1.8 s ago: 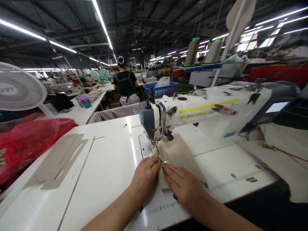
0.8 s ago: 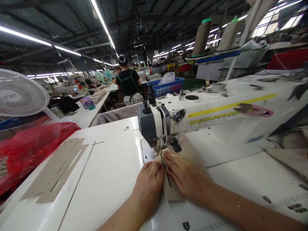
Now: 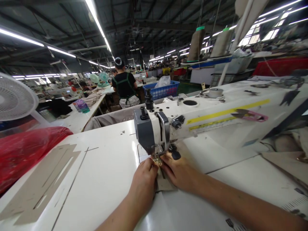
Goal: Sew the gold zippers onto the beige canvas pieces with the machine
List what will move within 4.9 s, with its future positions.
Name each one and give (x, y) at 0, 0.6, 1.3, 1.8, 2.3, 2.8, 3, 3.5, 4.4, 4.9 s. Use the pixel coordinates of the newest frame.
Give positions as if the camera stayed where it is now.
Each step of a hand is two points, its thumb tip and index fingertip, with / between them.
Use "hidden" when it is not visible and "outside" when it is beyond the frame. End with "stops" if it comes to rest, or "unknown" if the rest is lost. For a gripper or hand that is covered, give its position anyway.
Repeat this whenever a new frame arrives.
beige canvas piece with gold zipper: (176, 164) (175, 163) (175, 163) (174, 162) (181, 163) (181, 156) (171, 158) (179, 158) (181, 158) (182, 156)
left hand: (154, 171)/(161, 170) (152, 173)/(161, 170) (152, 172)/(160, 170) (151, 171)/(159, 169) (155, 177)/(163, 174) (155, 175)/(162, 171) (156, 174)/(157, 166) (155, 170)/(159, 170) (157, 174)/(163, 174) (162, 175)/(165, 174)

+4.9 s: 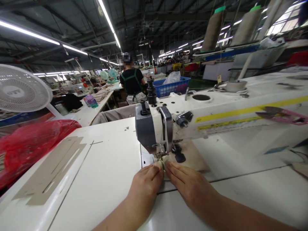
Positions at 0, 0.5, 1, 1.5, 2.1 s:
beige canvas piece with gold zipper: (188, 158) (185, 154) (184, 152) (184, 150) (182, 150)
left hand: (163, 176)/(167, 175) (158, 167)/(162, 167) (156, 168)/(161, 172) (156, 164)/(160, 168) (154, 165)/(159, 166)
right hand: (176, 176)/(165, 171) (171, 165)/(161, 166) (169, 163)/(159, 164) (168, 161)/(163, 164) (168, 160)/(163, 165)

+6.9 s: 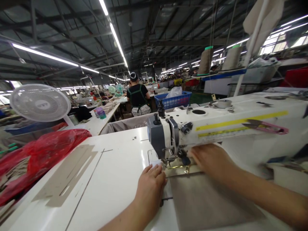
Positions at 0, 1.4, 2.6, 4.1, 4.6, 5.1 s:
beige canvas piece with gold zipper: (209, 196) (197, 187) (197, 185) hidden hidden hidden
left hand: (163, 177)/(167, 177) (164, 170)/(169, 171) (164, 169)/(168, 171) (68, 208)/(71, 186) outside outside
right hand: (183, 152)/(182, 152) (173, 166)/(169, 171) (172, 167)/(168, 168) unknown

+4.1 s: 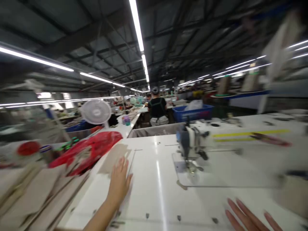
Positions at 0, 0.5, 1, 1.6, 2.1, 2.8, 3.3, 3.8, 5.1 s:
beige canvas piece with gold zipper: hidden outside outside outside outside (228, 209) (236, 213) (239, 209) (230, 192)
left hand: (127, 173)/(127, 162) outside outside outside outside (237, 191)/(236, 200) (210, 191)/(211, 198) (233, 230)/(208, 175) (171, 191)/(168, 184)

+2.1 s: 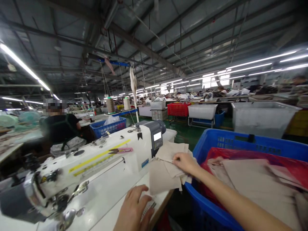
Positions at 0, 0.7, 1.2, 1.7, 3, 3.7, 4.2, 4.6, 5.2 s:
beige canvas piece with gold zipper: (173, 156) outside outside (129, 228) (128, 209) outside outside outside outside
left hand: (148, 206)/(152, 200) outside outside outside outside unknown
right hand: (170, 157)/(174, 159) outside (116, 218)/(120, 223) (111, 198)/(117, 207) outside outside unknown

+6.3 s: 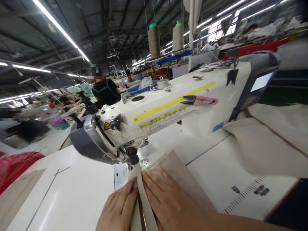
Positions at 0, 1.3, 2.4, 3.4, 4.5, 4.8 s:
beige canvas piece with gold zipper: (171, 191) (160, 180) (160, 181) (156, 183) (156, 162) (151, 163)
beige slotted fabric strip: (143, 202) (140, 193) (137, 187) (139, 195) (135, 178) (133, 175)
left hand: (139, 213)/(141, 193) (130, 187)/(137, 181) (127, 195)/(136, 184) (134, 195)/(139, 188) (126, 187)/(133, 180) (131, 200)/(133, 198)
right hand: (145, 214)/(138, 186) (152, 193)/(131, 176) (144, 219)/(136, 207) (146, 212)/(128, 200) (140, 174)/(129, 176) (136, 173)/(135, 183)

